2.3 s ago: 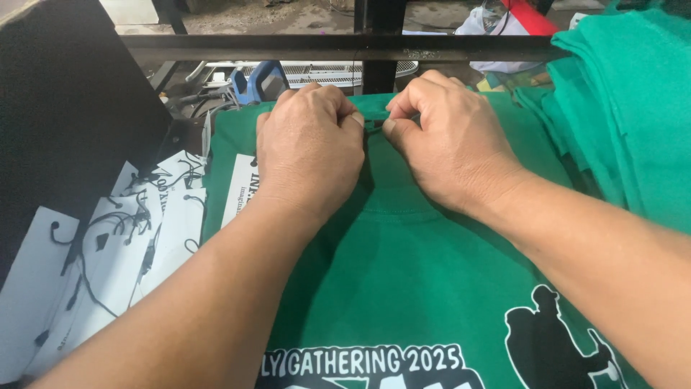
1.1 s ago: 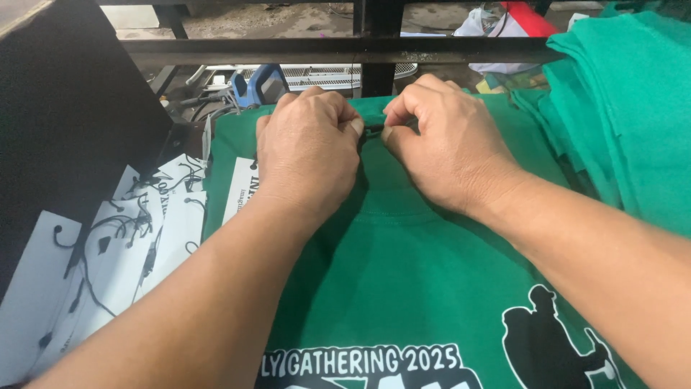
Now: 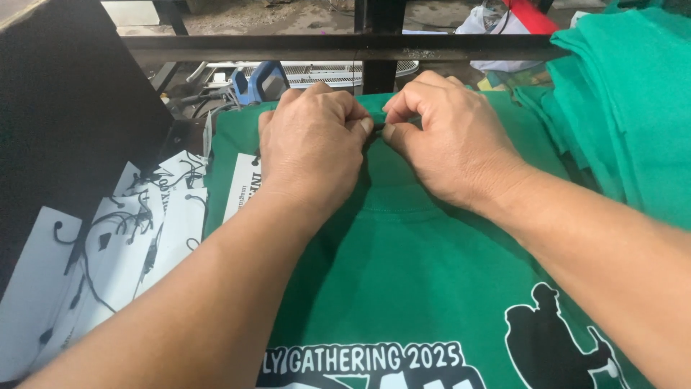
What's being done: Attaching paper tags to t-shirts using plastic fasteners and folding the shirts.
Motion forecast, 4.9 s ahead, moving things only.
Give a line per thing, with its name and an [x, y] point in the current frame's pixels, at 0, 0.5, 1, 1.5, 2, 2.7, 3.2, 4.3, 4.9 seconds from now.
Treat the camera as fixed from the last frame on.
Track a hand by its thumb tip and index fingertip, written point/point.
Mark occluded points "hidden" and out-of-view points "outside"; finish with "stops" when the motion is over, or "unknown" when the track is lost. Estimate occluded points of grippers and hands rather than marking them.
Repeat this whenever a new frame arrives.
left hand: [366, 120]/[366, 133] [330, 124]/[352, 110] [363, 121]/[361, 134] [348, 109]/[352, 126] [365, 120]/[361, 134] [336, 143]/[360, 122] [338, 139]/[355, 128] [366, 115]/[366, 129] [358, 107]/[360, 127]
right hand: [389, 131]/[394, 130] [412, 128]/[400, 116] [393, 134]/[394, 129] [406, 130]/[399, 123] [396, 127]/[399, 129] [433, 131]/[404, 130] [396, 121]/[401, 130] [399, 108]/[398, 121] [389, 124]/[390, 126]

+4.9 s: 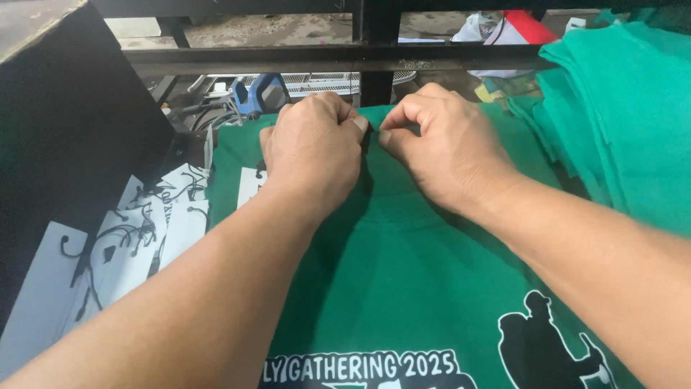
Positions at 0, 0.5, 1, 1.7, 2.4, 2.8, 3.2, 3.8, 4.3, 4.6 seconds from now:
black string tag fastener: [370, 130] [355, 128] [366, 129] [367, 130] [370, 128] [371, 128] [373, 128] [383, 122] [405, 119] [412, 126]
left hand: [354, 121]/[356, 139] [338, 93]/[337, 125] [351, 129]/[349, 140] [351, 128]/[349, 143] [358, 116]/[351, 136] [361, 141]/[356, 142] [358, 129]/[357, 142] [371, 120]/[360, 142] [326, 135]/[345, 141] [311, 109]/[318, 113]
right hand: [384, 136]/[385, 138] [385, 137]/[388, 142] [384, 135]/[389, 140] [383, 137]/[388, 140] [384, 137]/[387, 140] [385, 136]/[388, 142] [383, 135]/[388, 140] [397, 116]/[401, 127] [470, 85]/[453, 92] [532, 87]/[528, 87]

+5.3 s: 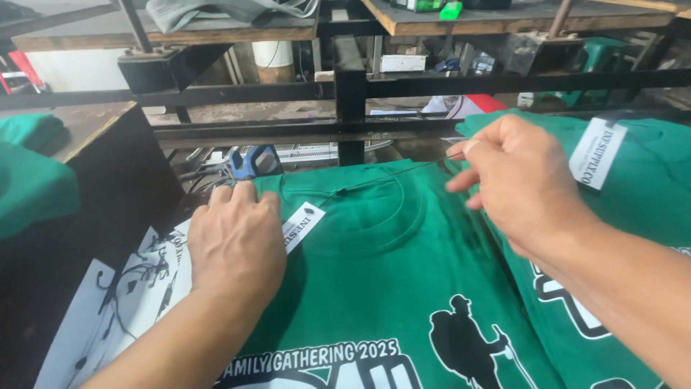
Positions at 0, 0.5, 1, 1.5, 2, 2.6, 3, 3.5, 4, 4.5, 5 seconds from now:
green printed t-shirt: [362, 303] [362, 303] [362, 303] [352, 300] [368, 305] [355, 299] [355, 293] [363, 301] [527, 224] [580, 255] [563, 259]
white paper hang tag: [297, 229] [297, 229] [297, 229] [297, 229] [297, 229] [297, 229] [297, 229] [297, 229] [441, 161] [543, 162] [540, 161]
black string tag fastener: [378, 180] [386, 209] [371, 248] [371, 248] [371, 248] [371, 248] [371, 248] [371, 248] [536, 143] [653, 185] [643, 186]
left hand: [255, 224]/[264, 220] [419, 297]/[408, 211] outside/[441, 319] outside/[442, 363] [365, 329]/[363, 362] [396, 381]/outside outside/[445, 383] outside outside outside outside
right hand: [476, 149]/[462, 159] [436, 232]/[434, 245] [450, 268]/[443, 270] [479, 271]/[470, 277] [526, 221]/[511, 216] [428, 213]/[417, 176] [429, 225]/[416, 183] [430, 216]/[411, 172] [559, 120]/[533, 54] outside/[673, 108] [687, 181]/[674, 118]

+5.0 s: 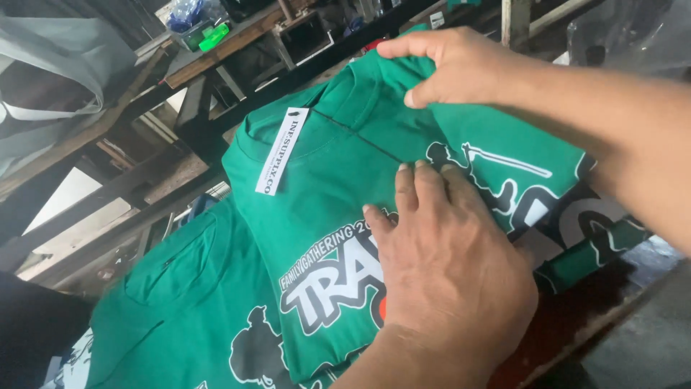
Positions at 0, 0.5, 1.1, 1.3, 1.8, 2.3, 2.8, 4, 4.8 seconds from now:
green printed t-shirt: [387, 205] [407, 204] [363, 213] [353, 212] [348, 208] [371, 200] [377, 211] [356, 214] [359, 213]
left hand: [550, 226]/[444, 173] [530, 195]/[422, 149] [514, 264]/[417, 176] [523, 293]/[450, 179] [518, 292]/[439, 182] [534, 332]/[500, 210] [477, 273]/[480, 197] [465, 244]/[459, 174] [463, 239]/[489, 169]
right hand: [415, 101]/[384, 50] [435, 95]/[423, 38] [494, 142]/[498, 110] [498, 146]/[497, 112] [487, 146]/[517, 102] [585, 140]/[576, 175] [581, 116]/[572, 122] [559, 179]/[471, 173] [520, 208]/[520, 193]

